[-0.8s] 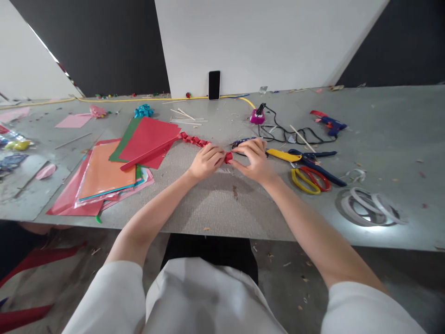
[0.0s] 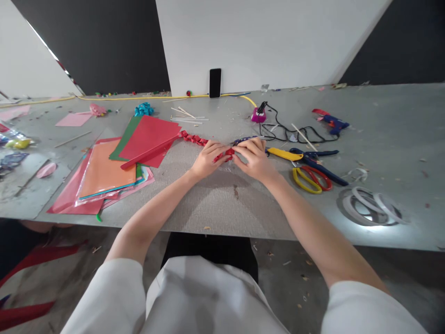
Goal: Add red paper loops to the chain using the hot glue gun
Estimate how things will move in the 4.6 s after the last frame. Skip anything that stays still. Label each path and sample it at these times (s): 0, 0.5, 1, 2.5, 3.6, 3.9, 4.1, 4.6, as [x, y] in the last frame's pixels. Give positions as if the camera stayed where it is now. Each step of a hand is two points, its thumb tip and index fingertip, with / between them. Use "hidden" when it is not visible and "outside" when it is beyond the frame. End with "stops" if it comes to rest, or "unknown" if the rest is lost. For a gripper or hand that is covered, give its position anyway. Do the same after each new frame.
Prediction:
blue hot glue gun with orange trigger: [248, 141] [248, 141] [248, 141] [259, 130] [250, 132] stops
left hand: [229, 157]/[230, 150] [229, 156]/[230, 150] [229, 156]/[230, 150] [216, 145]/[218, 145] stops
right hand: [233, 156]/[229, 151] [234, 157]/[227, 150] [233, 156]/[228, 151] [254, 136]/[263, 132] [246, 145]/[257, 135] stops

